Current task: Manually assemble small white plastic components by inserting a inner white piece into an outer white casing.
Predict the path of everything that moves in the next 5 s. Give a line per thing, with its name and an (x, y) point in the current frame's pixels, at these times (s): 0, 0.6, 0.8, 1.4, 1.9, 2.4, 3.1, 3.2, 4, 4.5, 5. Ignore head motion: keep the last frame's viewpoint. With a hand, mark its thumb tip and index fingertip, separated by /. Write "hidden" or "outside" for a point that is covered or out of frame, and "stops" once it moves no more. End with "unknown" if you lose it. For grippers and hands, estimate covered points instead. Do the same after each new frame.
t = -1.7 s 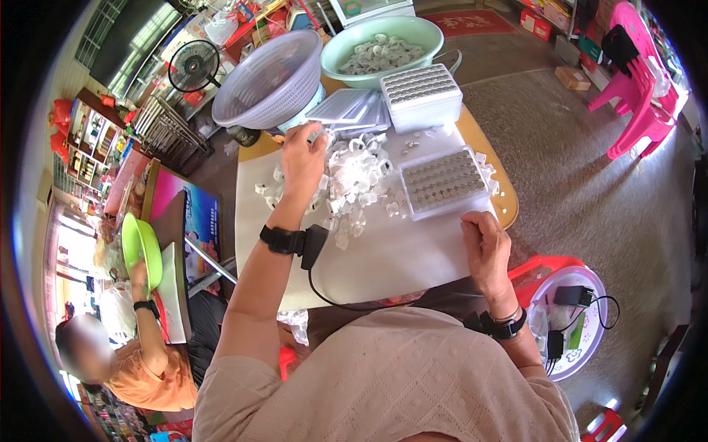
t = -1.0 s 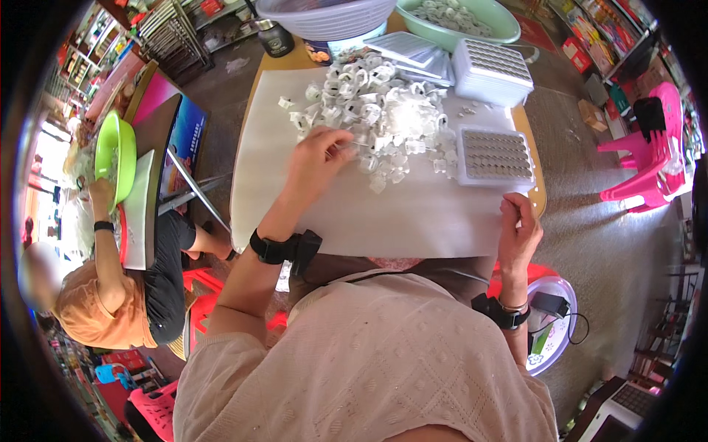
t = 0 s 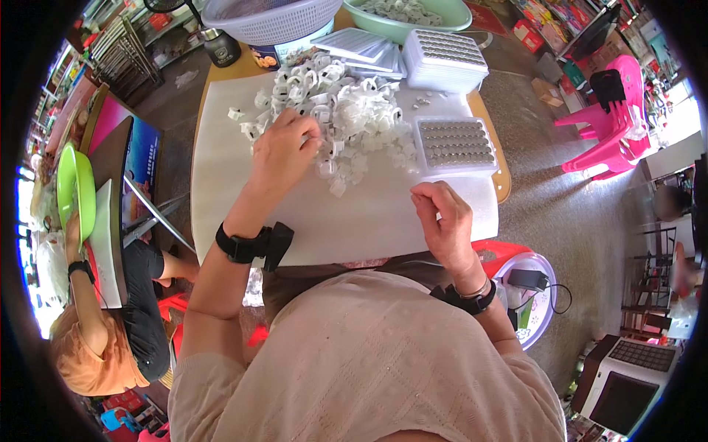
small silver button cell: hidden hidden hidden hidden hidden (427, 103) (394, 153) (395, 154) (397, 160) stops
left hand: (314, 140)/(312, 134) (378, 149)/(386, 152) (379, 150)/(394, 149) (378, 157)/(395, 154) (378, 154)/(394, 149) (375, 150)/(392, 146) (372, 146)/(392, 144) (375, 148)/(393, 143) (384, 169)/(404, 163) (381, 160)/(400, 149) (381, 158)/(398, 148)
right hand: (421, 199)/(420, 193) (408, 163)/(409, 162) (409, 163)/(407, 159) (429, 153)/(429, 146) (436, 104)/(437, 103) (436, 105)/(435, 101) (404, 158)/(404, 151) (405, 158)/(404, 151) (407, 165)/(410, 157) (426, 103)/(427, 99) (426, 96)/(430, 95)

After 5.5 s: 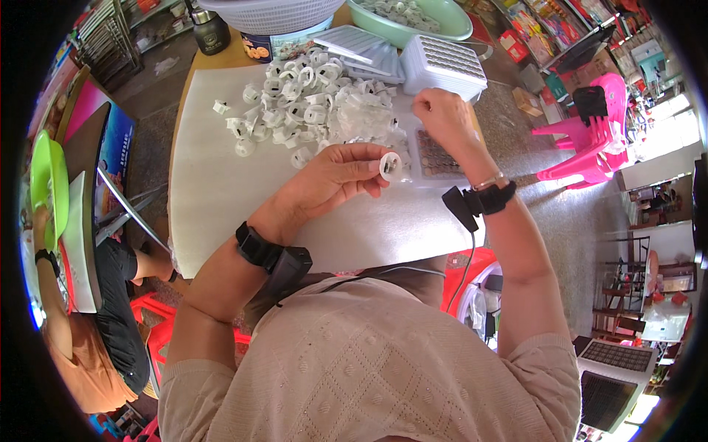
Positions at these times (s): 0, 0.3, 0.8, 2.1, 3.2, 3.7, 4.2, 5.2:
round white plastic casing: (391, 167) (383, 156) (384, 165) (381, 173) (384, 190) (366, 143) (368, 146) (375, 170)
small silver button cell: (393, 169) (384, 159) hidden hidden hidden (368, 148) (370, 150) hidden
small silver button cell: hidden (405, 136) (390, 164) (398, 167) hidden (369, 142) (371, 144) hidden
left hand: (375, 165)/(391, 156) (369, 156)/(386, 146) (377, 164)/(391, 148) (374, 179)/(381, 168) (379, 183)/(392, 173) (348, 143)/(365, 130) (351, 148)/(368, 132) (369, 166)/(384, 145)
right hand: (419, 107)/(418, 108) (420, 137)/(418, 129) (400, 173)/(400, 166) (409, 174)/(411, 170) (392, 188)/(399, 177) (393, 183)/(394, 180) (401, 168)/(402, 163) (386, 174)/(387, 154)

